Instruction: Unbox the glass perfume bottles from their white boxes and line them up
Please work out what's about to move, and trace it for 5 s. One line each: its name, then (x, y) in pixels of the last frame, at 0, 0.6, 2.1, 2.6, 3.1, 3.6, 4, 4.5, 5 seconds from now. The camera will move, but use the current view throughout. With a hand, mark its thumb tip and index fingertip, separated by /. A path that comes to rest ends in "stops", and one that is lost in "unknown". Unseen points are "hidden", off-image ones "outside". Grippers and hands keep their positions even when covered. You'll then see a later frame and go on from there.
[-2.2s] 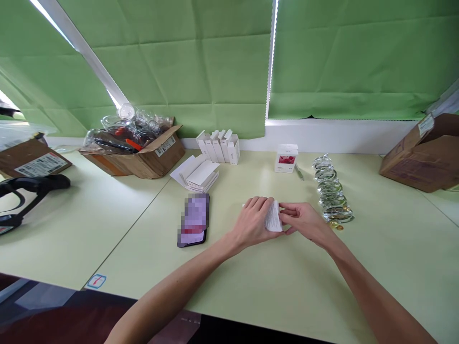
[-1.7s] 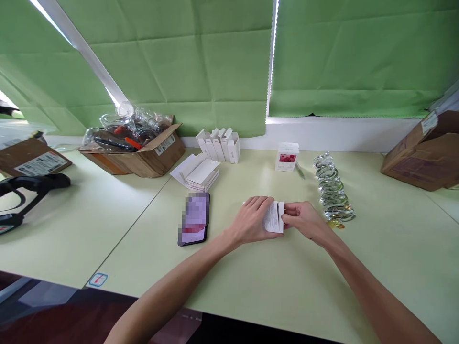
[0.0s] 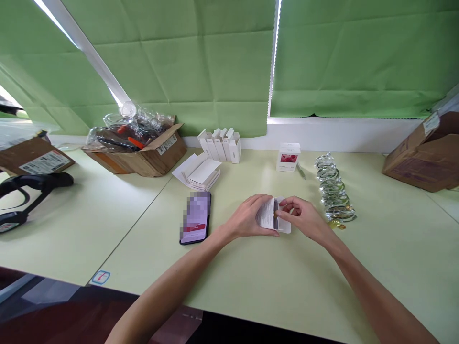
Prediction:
gold perfume cap: hidden hidden (282, 213) (297, 209) hidden hidden hidden hidden hidden
right hand: (277, 211)/(279, 206) (276, 220)/(268, 218) (278, 217)/(275, 217) (299, 213)/(298, 217) (277, 217)/(273, 216) (272, 219)/(269, 222) (273, 218)/(270, 223) (278, 216)/(276, 222) (282, 214)/(280, 220)

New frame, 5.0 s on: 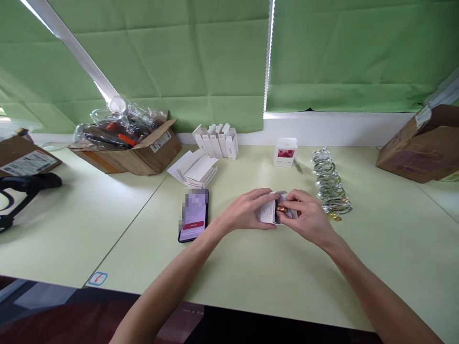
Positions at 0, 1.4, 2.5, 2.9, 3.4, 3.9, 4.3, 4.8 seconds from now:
white printed perfume box: (266, 210) (262, 209) (247, 185) (243, 180) stops
glass perfume bottle: (279, 208) (274, 205) (282, 212) (279, 214) (279, 208) (278, 197) stops
left hand: (274, 227)/(280, 198) (268, 223)/(276, 193) (254, 190)/(241, 171) (258, 194)/(229, 162) (284, 218)/(274, 199) (284, 201)/(280, 200) stops
right hand: (281, 209)/(278, 214) (283, 206)/(279, 210) (290, 206)/(291, 213) (285, 206)/(287, 214) (283, 200)/(284, 206) (282, 190)/(282, 188) (283, 189)/(281, 195) (285, 188)/(279, 193)

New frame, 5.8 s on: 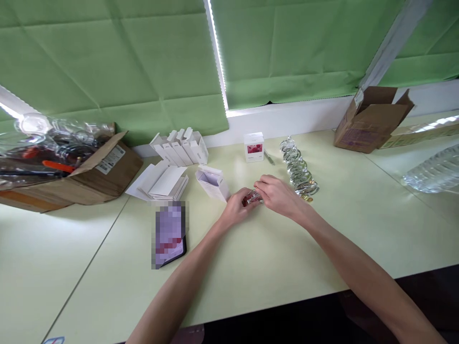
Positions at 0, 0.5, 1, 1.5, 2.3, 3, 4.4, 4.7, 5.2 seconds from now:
gold perfume cap: (273, 200) (273, 200) (273, 200) (273, 200) (273, 200) (273, 200) (290, 212) (310, 219) (326, 223)
glass perfume bottle: (253, 198) (253, 198) (254, 197) (255, 197) (258, 194) (257, 194) (260, 198) (275, 208) (305, 205)
left hand: (260, 201)/(251, 203) (260, 201)/(251, 203) (260, 200)/(250, 203) (261, 201)/(252, 203) (258, 199)/(253, 201) (258, 200)/(253, 201) (262, 205)/(261, 198) (276, 214)/(279, 211) (308, 213)/(305, 204)
right hand: (258, 188)/(256, 195) (260, 190)/(258, 197) (259, 188)/(260, 198) (260, 185)/(260, 196) (299, 212)/(299, 222) (293, 210)/(289, 207) (289, 221)/(289, 227) (310, 228)/(308, 233) (328, 235)/(323, 237)

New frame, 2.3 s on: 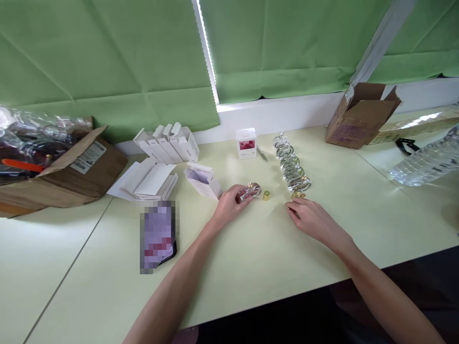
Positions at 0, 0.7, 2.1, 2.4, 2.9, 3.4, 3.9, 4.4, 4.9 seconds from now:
gold perfume cap: (267, 195) (267, 195) (282, 208) (301, 215) (316, 218) (316, 218) (308, 210) (306, 208) (303, 206)
glass perfume bottle: (250, 192) (249, 192) (253, 196) (270, 206) (300, 201) (303, 198) stops
left hand: (251, 197)/(245, 199) (251, 197)/(245, 198) (254, 203)/(253, 196) (268, 212)/(272, 208) (299, 210)/(297, 201) (302, 202)/(300, 196) (299, 201)/(294, 190) (290, 205)/(291, 201) (288, 207)/(290, 208)
right hand: (291, 208)/(291, 219) (285, 207)/(282, 204) (281, 218)/(281, 224) (302, 224)/(300, 229) (319, 230)/(315, 232) (319, 229)/(315, 231) (310, 220)/(305, 223) (312, 218)/(303, 217) (314, 211)/(306, 210)

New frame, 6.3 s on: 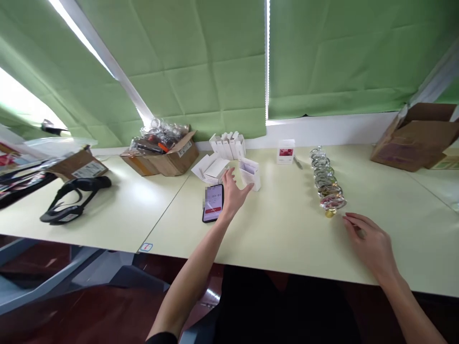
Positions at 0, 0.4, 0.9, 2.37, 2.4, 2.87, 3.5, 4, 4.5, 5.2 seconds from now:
white printed perfume box: (250, 174) (250, 174) (262, 187) (255, 186) stops
white cardboard box insert: hidden hidden (269, 181) (278, 187) (278, 186) (282, 185) (291, 193) (284, 192) (265, 181) (225, 167)
left hand: (253, 185)/(236, 169) (261, 181)/(236, 159) (260, 194)/(263, 174) (273, 195)/(269, 178) (274, 197)/(270, 178) (274, 195)/(274, 179) (271, 201)/(278, 190) (266, 185)/(267, 191) (256, 175)/(256, 180) (223, 164)/(222, 168)
right hand: (348, 221)/(343, 221) (350, 221)/(346, 215) (278, 188)/(274, 185) (296, 178)/(289, 180) (295, 178)/(288, 181) (297, 179)/(290, 178) (297, 180)/(291, 181) (289, 182)/(285, 182) (282, 184)/(279, 180) (286, 185)/(282, 184)

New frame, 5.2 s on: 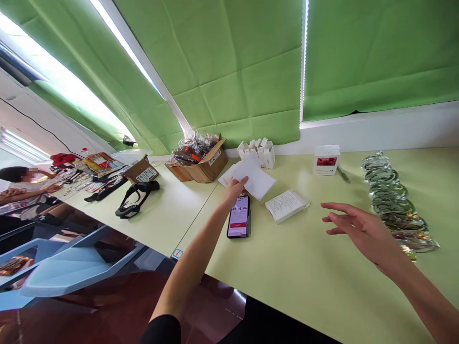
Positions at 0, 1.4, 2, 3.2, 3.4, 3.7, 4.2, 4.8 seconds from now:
white cardboard box insert: (252, 178) (239, 174) (233, 173) (234, 177) (229, 173) (227, 173) stops
left hand: (249, 175)/(249, 178) (234, 175)/(234, 181) (228, 177)/(227, 179) (230, 177)/(228, 179) (225, 177)/(223, 179) (224, 177)/(221, 178) (229, 180)/(214, 171) (250, 201)/(241, 192)
right hand: (330, 212)/(322, 205) (320, 220)/(313, 219) (315, 226)/(309, 226) (314, 234)/(307, 233) (314, 234)/(307, 234) (315, 236)/(309, 234) (313, 239)/(309, 237) (316, 237)/(307, 239)

